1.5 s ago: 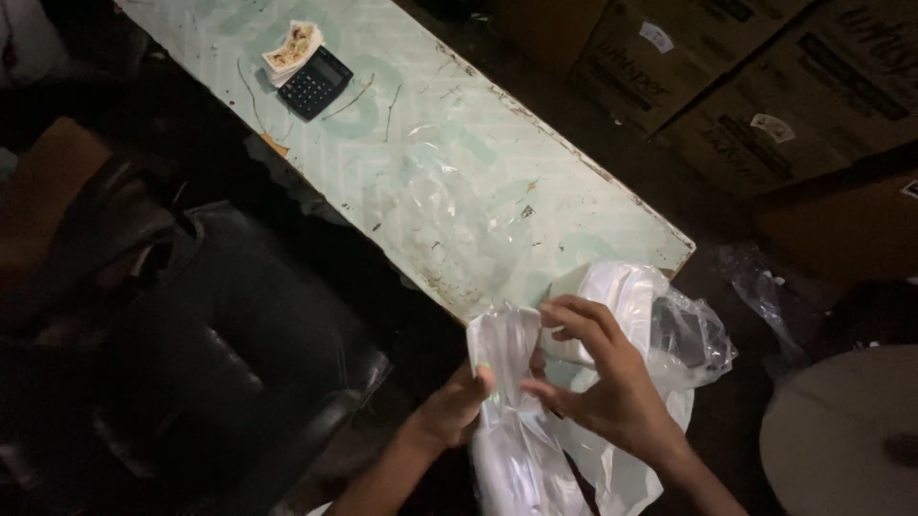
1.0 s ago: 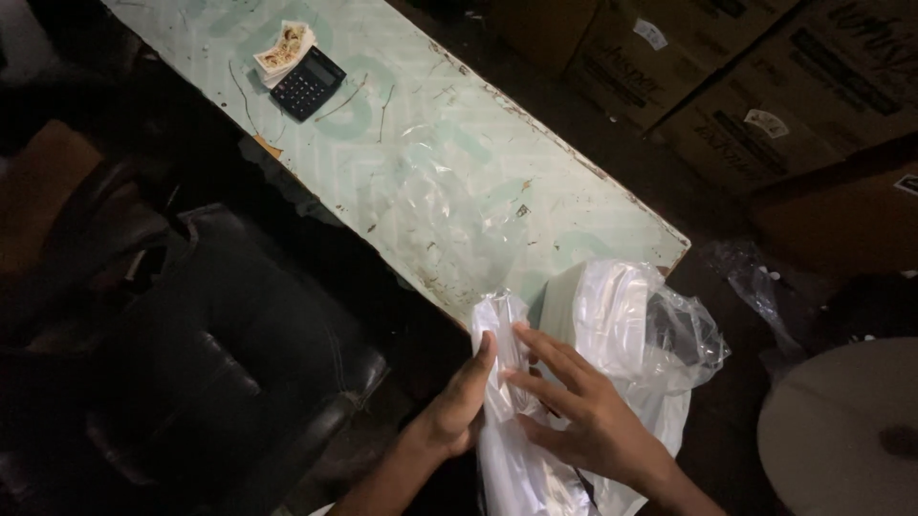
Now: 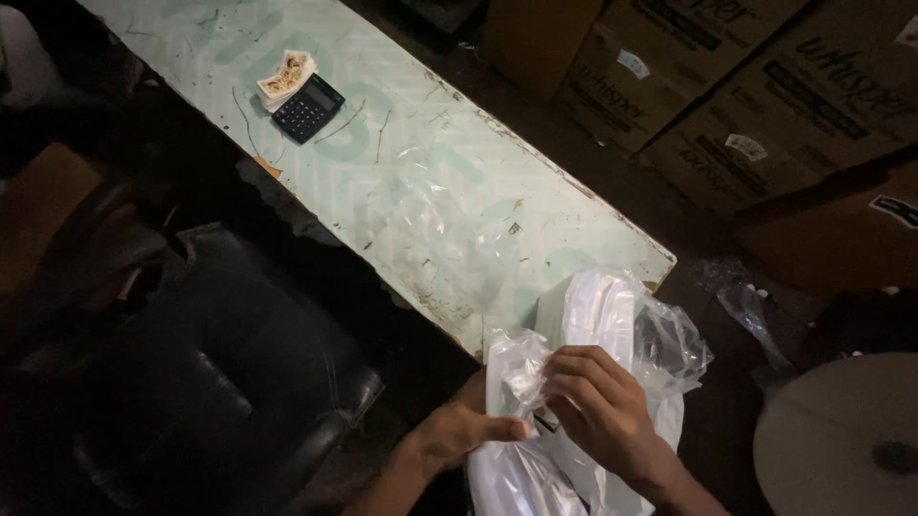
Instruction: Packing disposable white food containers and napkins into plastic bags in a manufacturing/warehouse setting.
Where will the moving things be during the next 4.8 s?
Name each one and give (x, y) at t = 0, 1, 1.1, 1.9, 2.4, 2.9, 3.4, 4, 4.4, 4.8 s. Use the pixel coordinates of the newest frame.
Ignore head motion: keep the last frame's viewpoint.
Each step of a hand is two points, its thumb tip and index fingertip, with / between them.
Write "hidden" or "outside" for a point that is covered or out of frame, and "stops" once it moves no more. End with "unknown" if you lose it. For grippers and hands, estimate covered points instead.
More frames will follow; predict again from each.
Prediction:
bundle of clear plastic bags: (519, 437) (507, 435) (505, 434) (524, 438) (520, 440) (509, 435) (503, 424) (497, 428) (504, 438) (504, 438)
left hand: (524, 430)/(529, 364) (493, 365)/(523, 365) (490, 361)/(520, 353) (520, 384)/(538, 376) (526, 401)/(534, 372) (494, 376)/(525, 364) (494, 360)/(525, 359) (485, 362)/(514, 356) (496, 378)/(527, 372) (496, 379)/(528, 375)
right hand: (539, 392)/(550, 380) (587, 515)/(585, 501) outside/(579, 509) (543, 400)/(556, 341) (525, 390)/(530, 356) (539, 429)/(551, 398) (544, 511)/(552, 500) (542, 510)/(535, 497) (557, 493)/(546, 472) (556, 425)/(535, 410)

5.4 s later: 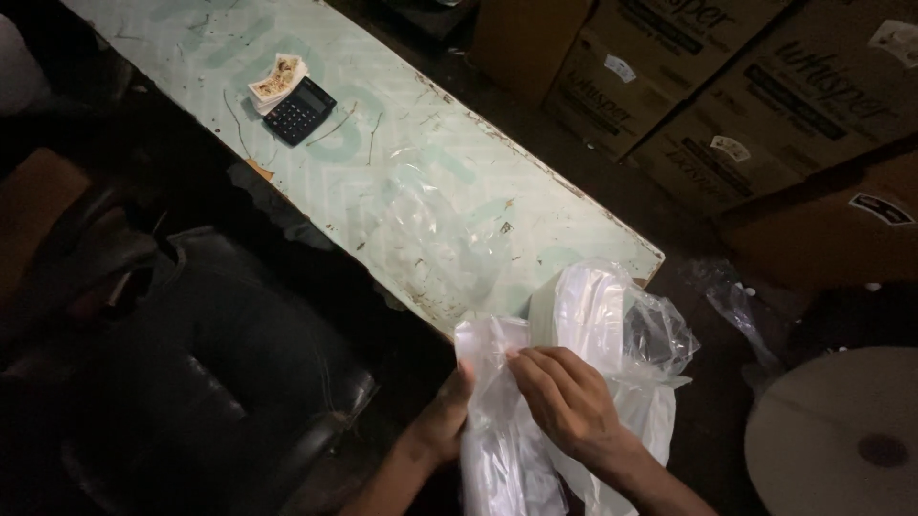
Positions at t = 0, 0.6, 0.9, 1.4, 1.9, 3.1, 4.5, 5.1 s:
bundle of clear plastic bags: (503, 427) (494, 422) (497, 421) (497, 421) (492, 420) (506, 430) (504, 436) (458, 408)
left hand: (463, 364)/(514, 355) (476, 350)/(520, 360) (476, 349)/(519, 359) (475, 348)/(517, 358) (474, 354)/(513, 346) (509, 394)/(521, 370) (503, 404)/(522, 390) (438, 370)/(460, 341)
right hand: (515, 373)/(517, 354) (548, 471)/(561, 463) (550, 494)/(548, 469) (558, 511)/(555, 512) outside/(526, 503) (547, 376)/(559, 340) (530, 379)/(528, 361) (474, 428)/(474, 429)

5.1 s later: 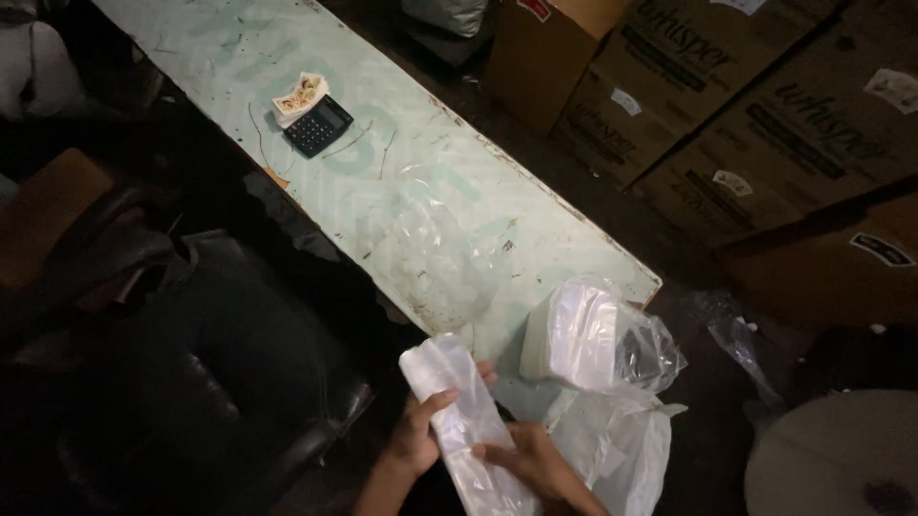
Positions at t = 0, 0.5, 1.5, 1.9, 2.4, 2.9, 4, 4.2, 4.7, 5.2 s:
bundle of clear plastic bags: (468, 427) (456, 336) (454, 314) (460, 305) (457, 298) (464, 295) stops
bundle of clear plastic bags: hidden hidden hidden hidden hidden hidden hidden (608, 376) (757, 384) outside
left hand: (449, 387)/(472, 360) (447, 297)/(445, 289) (469, 330)/(480, 301) (476, 323)/(483, 295) (462, 317)/(463, 286) (600, 427)/(572, 310) (595, 420)/(572, 314) (600, 422)/(568, 311) (553, 421)/(537, 348) outside/(723, 467)
right hand: (481, 449)/(481, 451) (482, 360)/(479, 363) (492, 347)/(521, 331) (468, 360)/(484, 328) (499, 437)/(499, 406) (615, 382)/(604, 345) (608, 369)/(609, 340) (624, 360)/(613, 339) (777, 423)/(796, 414) outside/(661, 495)

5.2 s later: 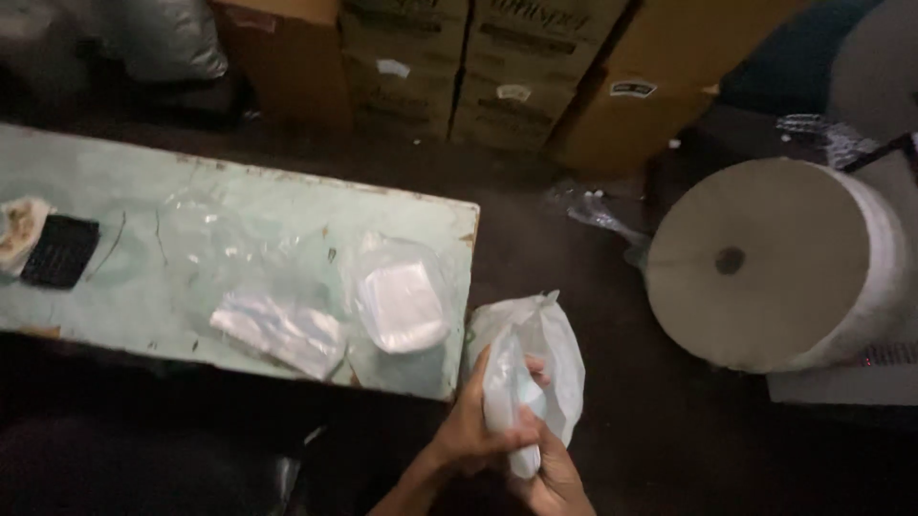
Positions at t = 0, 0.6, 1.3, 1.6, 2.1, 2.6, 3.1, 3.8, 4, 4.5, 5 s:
bundle of clear plastic bags: (512, 406) (516, 433) (521, 424) (527, 420) (522, 397) (521, 400) (493, 381) (474, 370) (475, 371) stops
left hand: (535, 447)/(513, 345) (541, 419)/(508, 393) (539, 424)/(506, 386) (538, 431)/(498, 382) (476, 432)/(466, 390) (468, 413)/(447, 387) (431, 413)/(429, 376) (425, 360)/(419, 351) (427, 375)/(418, 362) (435, 412)/(420, 377) (424, 390)/(421, 374)
right hand: (533, 411)/(508, 394) (539, 468)/(535, 419) (539, 452)/(533, 414) (530, 439)/(524, 424) (559, 400)/(553, 398) (556, 408)/(563, 394) (527, 389)/(525, 386) (507, 374)/(503, 371) (508, 372)/(506, 368) (517, 374)/(517, 369) (515, 372)/(513, 364)

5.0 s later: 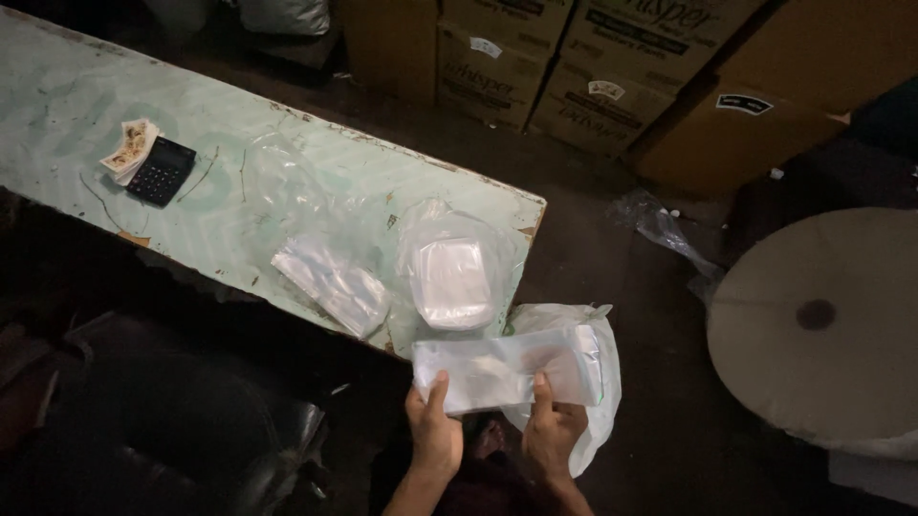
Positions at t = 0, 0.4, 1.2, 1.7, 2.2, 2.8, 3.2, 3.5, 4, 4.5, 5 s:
bundle of clear plastic bags: (505, 370) (474, 373) (495, 387) (431, 384) (441, 401) (431, 376) (415, 374) (397, 383) (391, 459) (337, 413) (308, 387)
left hand: (442, 374)/(443, 357) (454, 380)/(453, 359) (439, 383)/(442, 366) (398, 368)/(402, 351) (412, 375)/(425, 361) (388, 350)/(397, 336) (377, 360)/(384, 334) (354, 368)/(360, 343) (376, 444)/(389, 414) (260, 396)/(291, 357) (299, 384)/(318, 362)
right hand: (539, 378)/(538, 369) (493, 393)/(497, 372) (516, 387)/(517, 377) (545, 372)/(548, 355) (479, 365)/(476, 357) (565, 369)/(543, 359) (497, 389)/(493, 360) (489, 392)/(490, 388) (426, 489)/(401, 387) (343, 417)/(349, 401) (312, 395)/(319, 386)

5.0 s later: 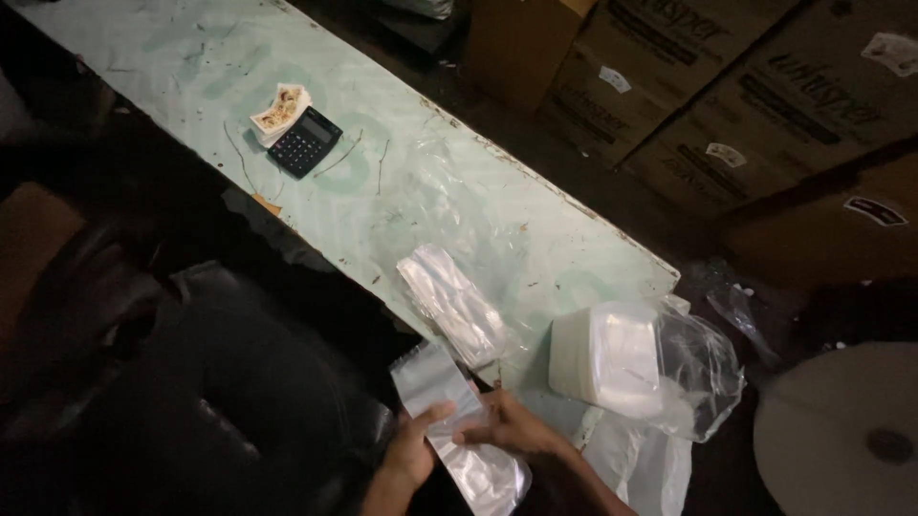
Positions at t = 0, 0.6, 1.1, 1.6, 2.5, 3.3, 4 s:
bundle of clear plastic bags: (459, 429) (446, 357) (457, 315) (460, 316) (464, 302) (475, 291) (475, 291)
left hand: (442, 418)/(449, 390) (432, 342)/(426, 315) (436, 296)/(430, 277) (473, 334)/(483, 309) (479, 339)/(488, 301) (594, 320)/(615, 297) (592, 316)/(613, 293)
right hand: (462, 439)/(461, 426) (465, 387)/(466, 369) (500, 354)/(498, 347) (498, 356)/(501, 350) (627, 374)/(621, 372) (638, 405)/(638, 346) (646, 388)/(638, 359)

